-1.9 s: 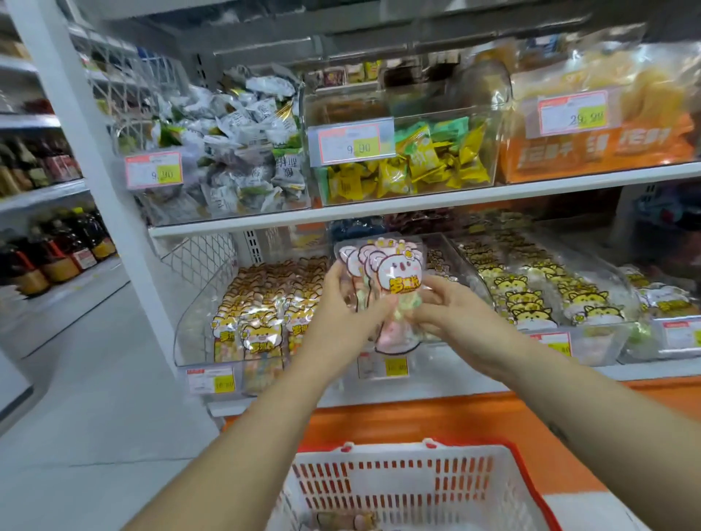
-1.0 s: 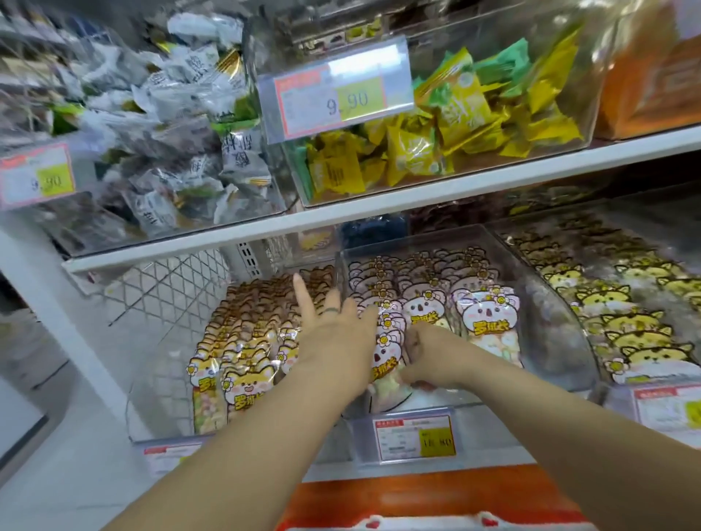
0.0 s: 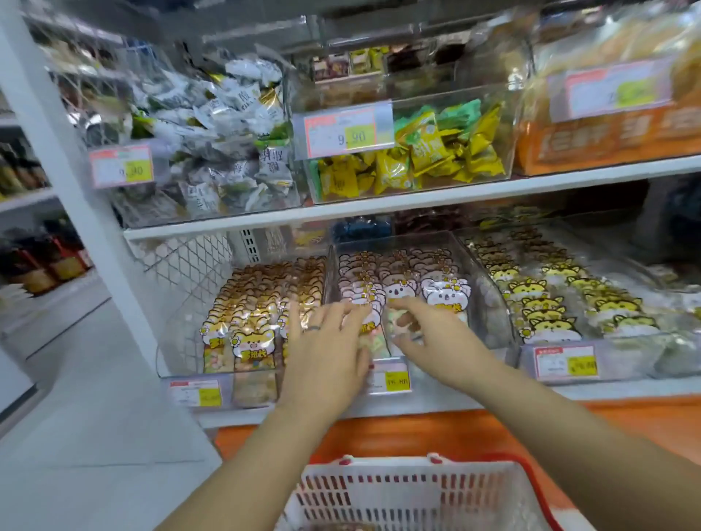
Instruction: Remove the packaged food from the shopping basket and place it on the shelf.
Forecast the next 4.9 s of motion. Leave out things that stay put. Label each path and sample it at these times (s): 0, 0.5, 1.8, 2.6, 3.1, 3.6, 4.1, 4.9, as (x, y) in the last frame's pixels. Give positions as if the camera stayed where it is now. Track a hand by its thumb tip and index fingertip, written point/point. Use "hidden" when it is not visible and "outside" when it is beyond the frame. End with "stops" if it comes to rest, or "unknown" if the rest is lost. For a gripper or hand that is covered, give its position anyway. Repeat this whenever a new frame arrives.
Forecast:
left hand: (370, 348)/(371, 310) outside outside outside outside outside outside (428, 524)/(403, 492)
right hand: (397, 341)/(389, 309) outside outside outside outside outside outside (433, 513)/(420, 529)

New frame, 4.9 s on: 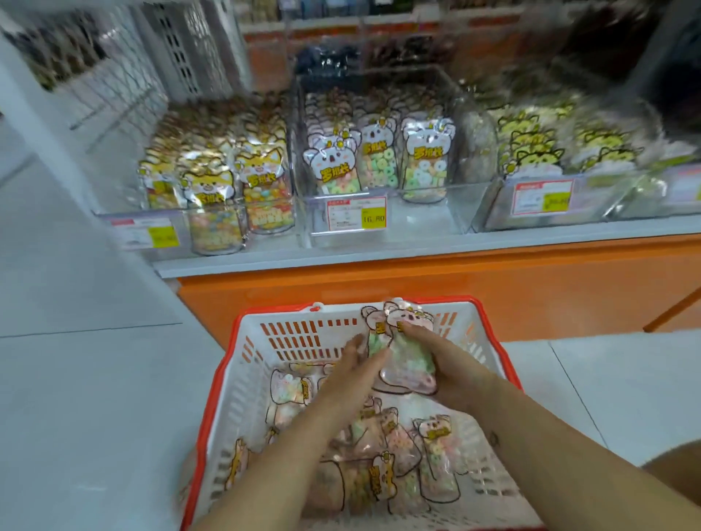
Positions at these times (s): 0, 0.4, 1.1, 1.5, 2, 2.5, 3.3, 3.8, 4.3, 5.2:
bunch of koala candy packets: (403, 348) (416, 223) (393, 165) (393, 177) (389, 181) (391, 183) (381, 181) (383, 175) stops
left hand: (394, 341)/(370, 324) (416, 226)/(357, 167) (392, 180)/(374, 145) (358, 166)/(356, 166) (353, 202)/(341, 204) (355, 199)/(337, 216) (357, 205)/(344, 207) (352, 180)/(340, 188) (356, 297)/(365, 277) (369, 478)/(363, 474)
right hand: (399, 332)/(386, 345) (415, 179)/(418, 170) (386, 181)/(407, 156) (386, 197)/(420, 164) (391, 191)/(416, 164) (393, 196)/(418, 179) (385, 192)/(403, 173) (396, 173)/(424, 155) (428, 286)/(420, 263) (436, 457)/(437, 449)

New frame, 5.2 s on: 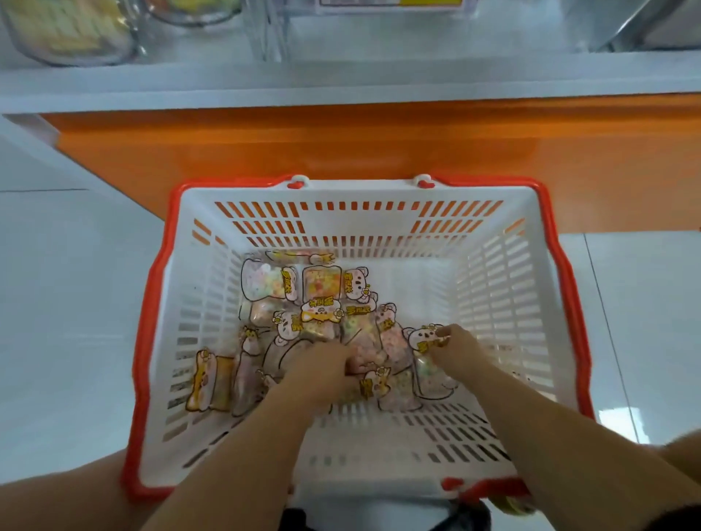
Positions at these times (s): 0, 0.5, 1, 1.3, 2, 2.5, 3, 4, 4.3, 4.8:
bunch of koala candy packets: (430, 361) (413, 371) (464, 320) (447, 303) (486, 394) hidden hidden outside outside outside
left hand: (360, 379)/(352, 372) (352, 373)/(348, 368) (365, 330)/(363, 318) (383, 233)/(376, 230) (354, 285)/(371, 247) unknown
right hand: (432, 356)/(434, 348) (400, 367)/(421, 372) (445, 315)/(456, 309) (435, 296)/(430, 275) (460, 306)/(439, 258) unknown

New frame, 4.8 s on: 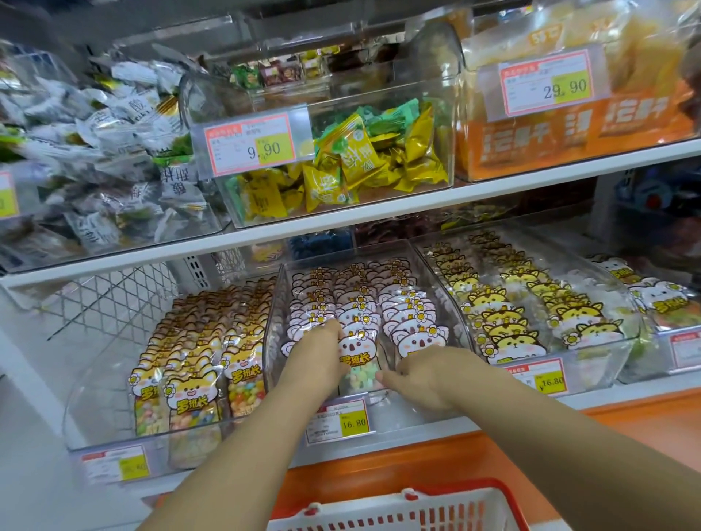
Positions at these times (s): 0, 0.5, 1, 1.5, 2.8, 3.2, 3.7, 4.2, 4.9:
bunch of koala candy packets: (419, 346) (419, 346) (418, 346) (421, 366) stops
left hand: (343, 365)/(341, 338) (348, 373)/(337, 348) (355, 366)/(342, 328) (353, 486)/(354, 440) outside outside outside outside outside
right hand: (376, 372)/(404, 379) (378, 393)/(411, 364) (383, 396)/(409, 361) (407, 491)/(396, 446) outside outside outside outside outside

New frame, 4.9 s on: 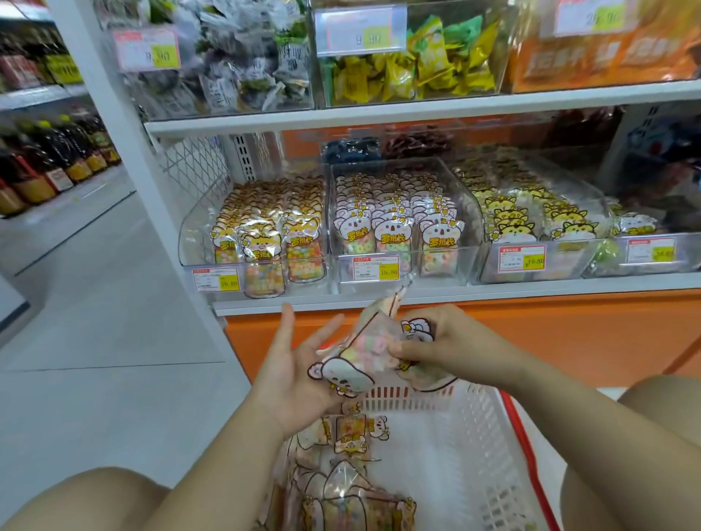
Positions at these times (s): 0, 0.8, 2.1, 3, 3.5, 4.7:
bunch of koala candy packets: (378, 350) (360, 346) (381, 326) (407, 212) (403, 224) (394, 247)
left hand: (302, 306)/(351, 322) (325, 335)/(359, 341) (379, 316)/(380, 306) (398, 234)/(386, 199) (397, 241)/(386, 214) (396, 248)/(374, 225)
right hand: (386, 348)/(401, 358) (394, 342)/(388, 329) (379, 319)/(389, 290) (410, 229)/(419, 193) (407, 235)/(418, 209) (393, 239)/(402, 221)

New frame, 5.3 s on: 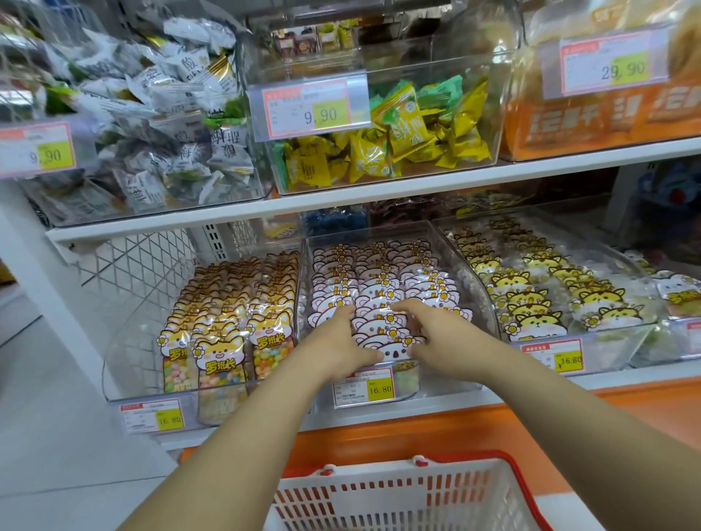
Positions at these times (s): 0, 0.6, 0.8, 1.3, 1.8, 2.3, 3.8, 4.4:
bunch of koala candy packets: (389, 350) (389, 388) stops
left hand: (385, 358)/(353, 304) (355, 521)/(362, 488) outside outside outside outside outside/(354, 530) outside/(329, 518)
right hand: (409, 350)/(390, 306) (398, 525)/(383, 500) outside outside outside outside outside outside/(422, 502)

